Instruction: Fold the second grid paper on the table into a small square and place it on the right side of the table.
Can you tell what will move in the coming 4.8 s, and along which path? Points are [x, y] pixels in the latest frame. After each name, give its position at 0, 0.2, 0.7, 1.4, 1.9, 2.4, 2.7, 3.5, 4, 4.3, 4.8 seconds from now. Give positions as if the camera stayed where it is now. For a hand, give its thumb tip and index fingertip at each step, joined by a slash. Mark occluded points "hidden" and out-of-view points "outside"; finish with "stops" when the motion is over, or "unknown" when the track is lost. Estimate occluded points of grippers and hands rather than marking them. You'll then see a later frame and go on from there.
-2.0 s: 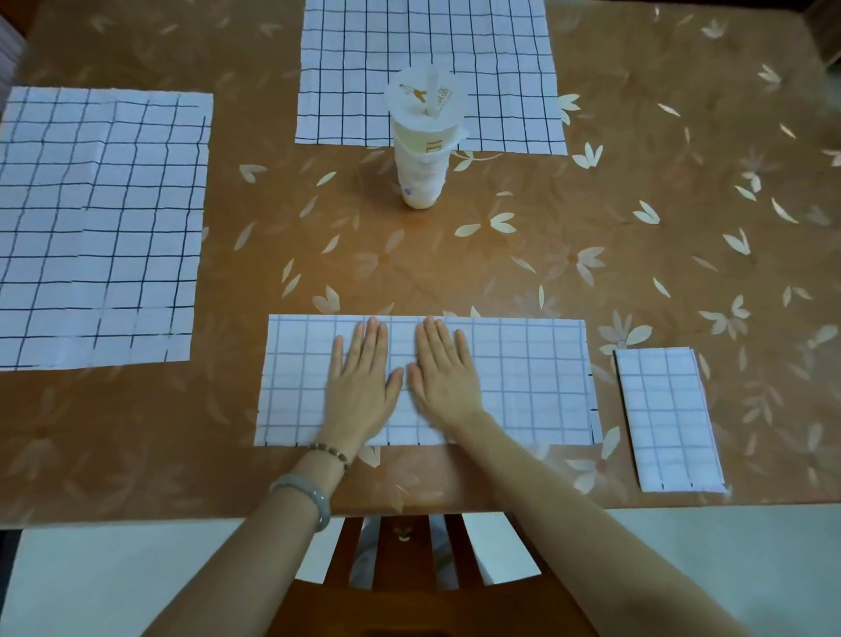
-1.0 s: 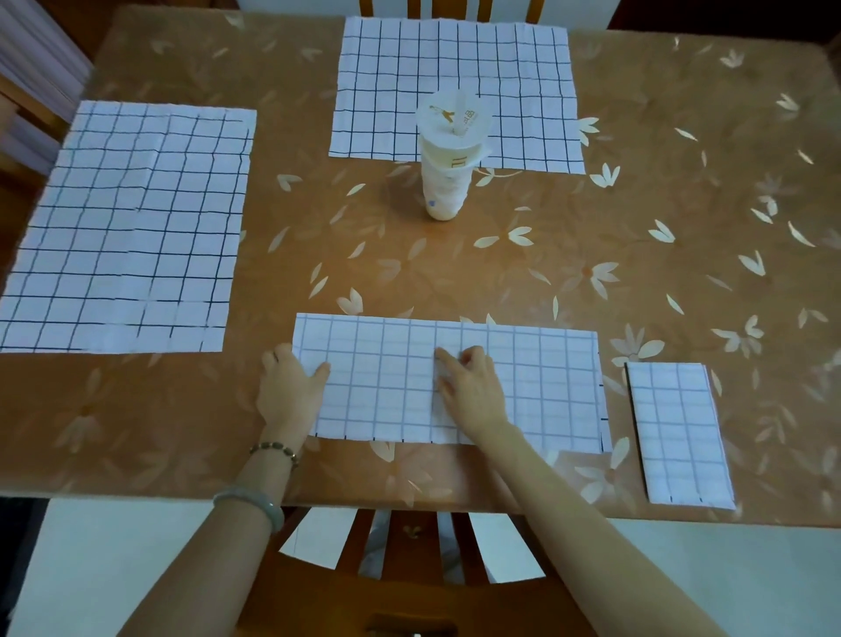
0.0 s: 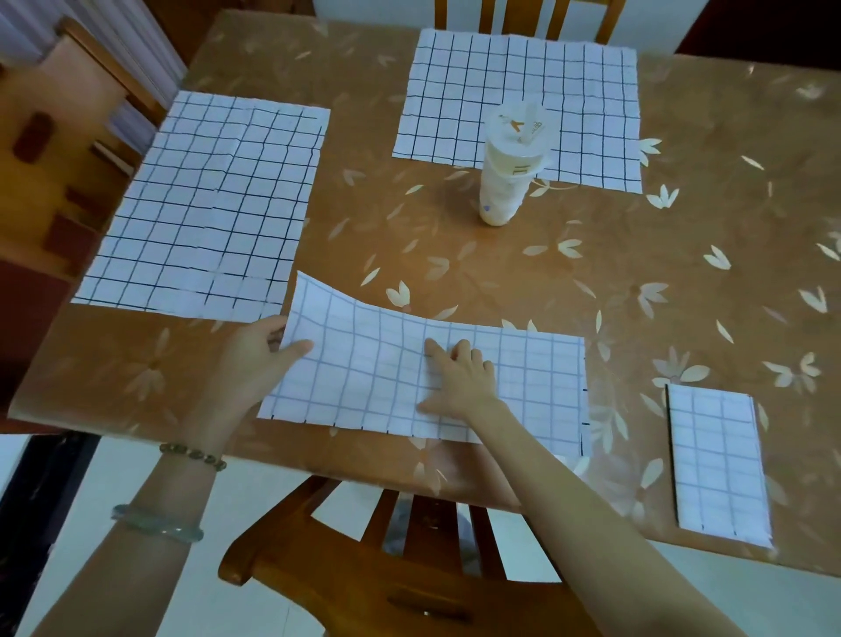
white grid paper: [431, 378] [431, 378] [508, 383] stops
left hand: [310, 339]/[308, 324] [337, 335]/[337, 325] [526, 363]/[516, 383] [538, 370]/[515, 341] [471, 371]/[445, 331] [470, 372]/[444, 337] [471, 375]/[446, 332] [471, 358]/[443, 320] [501, 418]/[476, 372] [450, 408]/[439, 371] [453, 407]/[439, 356]
right hand: [422, 405]/[429, 346] [420, 408]/[431, 337] [542, 386]/[559, 357] [588, 381]/[581, 376] [598, 390]/[588, 373] [480, 362]/[482, 341] [552, 364]/[564, 339] [557, 366]/[570, 339] [556, 366]/[570, 339] [556, 366]/[570, 338] [511, 406]/[511, 378]

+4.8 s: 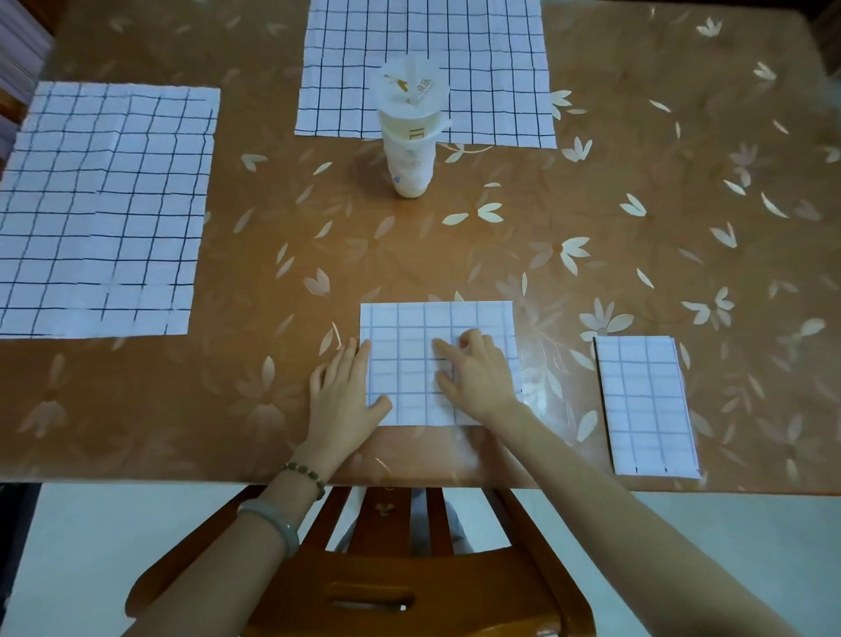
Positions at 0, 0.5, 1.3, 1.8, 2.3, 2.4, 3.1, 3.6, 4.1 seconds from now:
white grid paper: [438, 363] [437, 364] [401, 364] [437, 368] [441, 352] [441, 353] [443, 369] stops
left hand: [386, 392]/[366, 341] [386, 356]/[340, 316] [340, 379]/[334, 328] [415, 392]/[408, 316] [478, 393]/[479, 326] [476, 392]/[477, 327] [446, 361]/[428, 318] [439, 359]/[421, 319] [450, 387]/[426, 337]
right hand: [446, 381]/[443, 353] [443, 380]/[441, 353] [398, 389]/[406, 337] [407, 393]/[414, 327] [483, 354]/[488, 342] [484, 353]/[490, 343] [504, 337]/[497, 315] [444, 345]/[462, 315] [447, 347]/[463, 313]

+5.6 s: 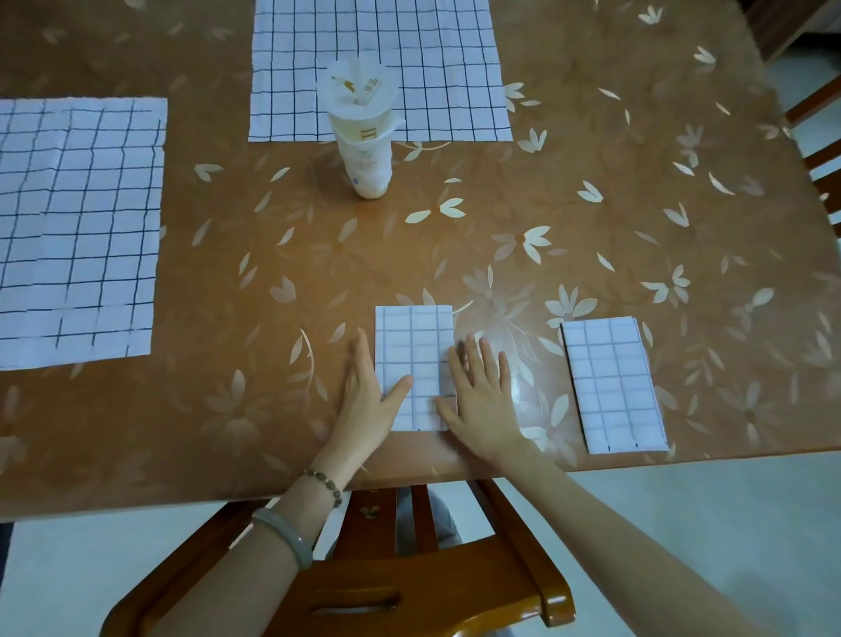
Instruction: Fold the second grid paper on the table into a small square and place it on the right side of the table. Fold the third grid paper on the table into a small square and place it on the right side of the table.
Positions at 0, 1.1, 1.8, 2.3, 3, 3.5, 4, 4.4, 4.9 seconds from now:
white grid paper: [415, 366] [455, 363] [759, 448] [777, 384] [703, 376] stops
left hand: [407, 373]/[357, 327] [441, 340]/[450, 325] [723, 367]/[729, 354] [737, 320]/[749, 314] [658, 318]/[668, 322] [691, 388]/[669, 349] [816, 377]/[810, 327] outside outside
right hand: [438, 395]/[454, 353] [469, 441]/[469, 409] [780, 529]/[765, 492] [807, 441]/[804, 439] [730, 423]/[769, 436] [705, 418]/[711, 388] outside/[835, 373] outside outside

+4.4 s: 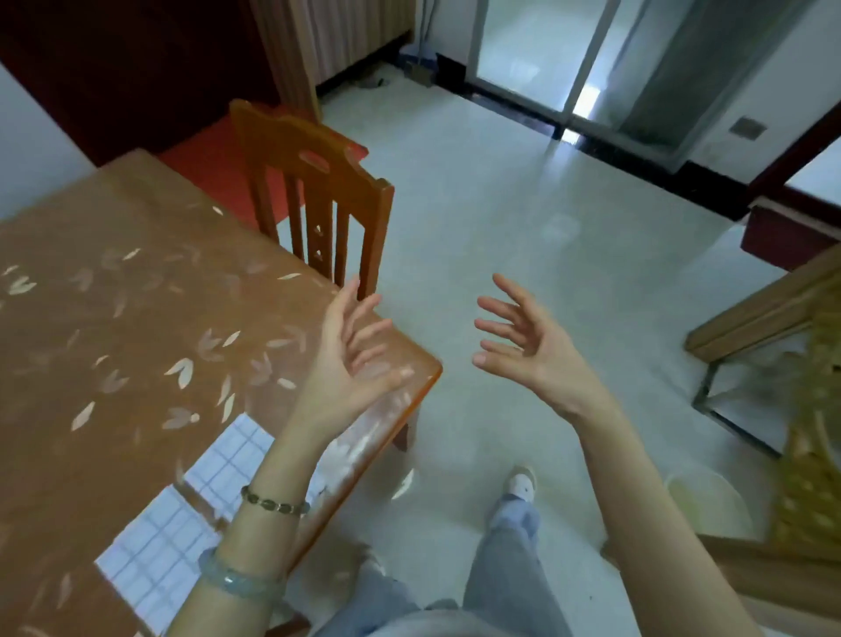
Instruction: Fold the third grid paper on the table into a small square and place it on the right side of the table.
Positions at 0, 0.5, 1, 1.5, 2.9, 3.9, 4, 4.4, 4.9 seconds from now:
left hand: [415, 374]/[360, 282] [615, 238]/[560, 168] [536, 152]/[483, 106] [448, 68]/[397, 33] outside outside outside outside outside
right hand: [468, 362]/[491, 281] [639, 241]/[651, 168] [568, 157]/[563, 107] [476, 60]/[461, 19] outside outside outside outside outside

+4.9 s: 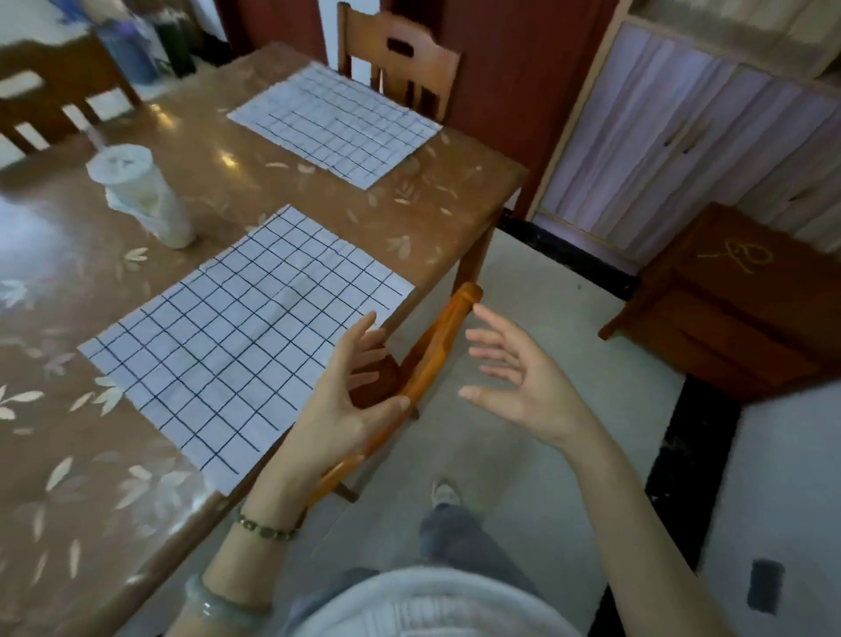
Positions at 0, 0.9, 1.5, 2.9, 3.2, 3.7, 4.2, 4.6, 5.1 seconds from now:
white grid paper: [254, 328] [254, 328] [269, 329] [257, 308] [274, 329] stops
left hand: [413, 400]/[376, 312] [241, 336]/[167, 299] [138, 341]/[100, 330] [113, 367]/[107, 335] [177, 438]/[187, 419] [234, 392]/[217, 394] [257, 339]/[230, 338] [208, 371]/[169, 377] [268, 346]/[237, 347]
right hand: [456, 395]/[473, 307] [279, 295]/[244, 243] [281, 216]/[262, 209] [324, 207]/[313, 210] [368, 251]/[357, 257] [377, 255]/[356, 251] [258, 323]/[249, 310] [309, 275]/[299, 258] [268, 330]/[258, 311]

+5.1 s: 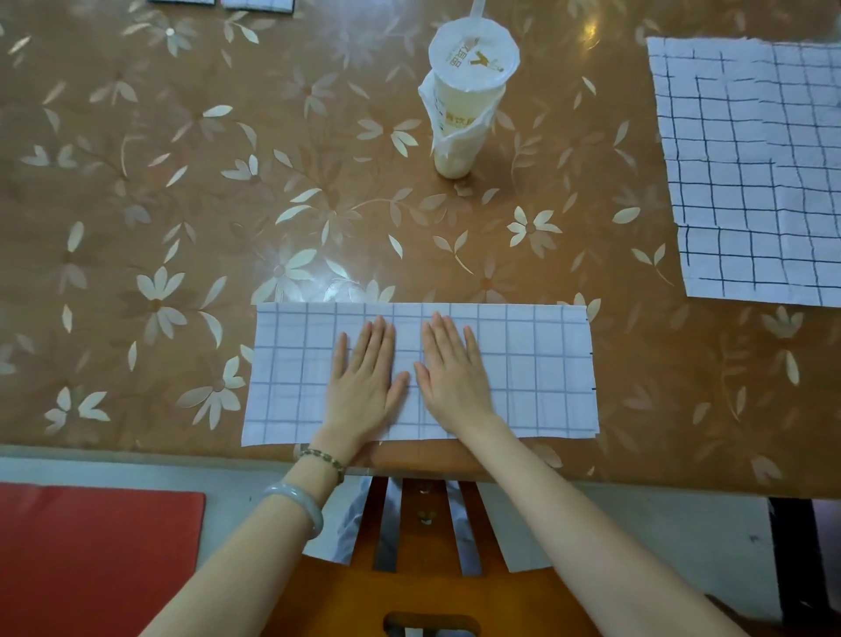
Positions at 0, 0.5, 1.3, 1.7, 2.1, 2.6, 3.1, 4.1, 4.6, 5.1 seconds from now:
white grid paper: [420, 372] [420, 372] [427, 372] [404, 372] [392, 372] [447, 377] [491, 373] stops
left hand: [403, 370]/[384, 331] [308, 357]/[268, 326] [292, 367]/[289, 369] [260, 351]/[255, 346] [245, 347]/[241, 335] [373, 354]/[368, 295] [518, 358]/[513, 305] [461, 358]/[429, 319] [460, 361]/[426, 320] [441, 339]/[396, 302]
right hand: [419, 359]/[433, 322] [538, 352]/[549, 324] [421, 379]/[417, 339] [403, 381]/[402, 337] [388, 387]/[392, 328] [385, 389]/[394, 330] [534, 354]/[527, 334] [559, 362]/[561, 350] [474, 350]/[466, 313] [537, 336]/[546, 307]

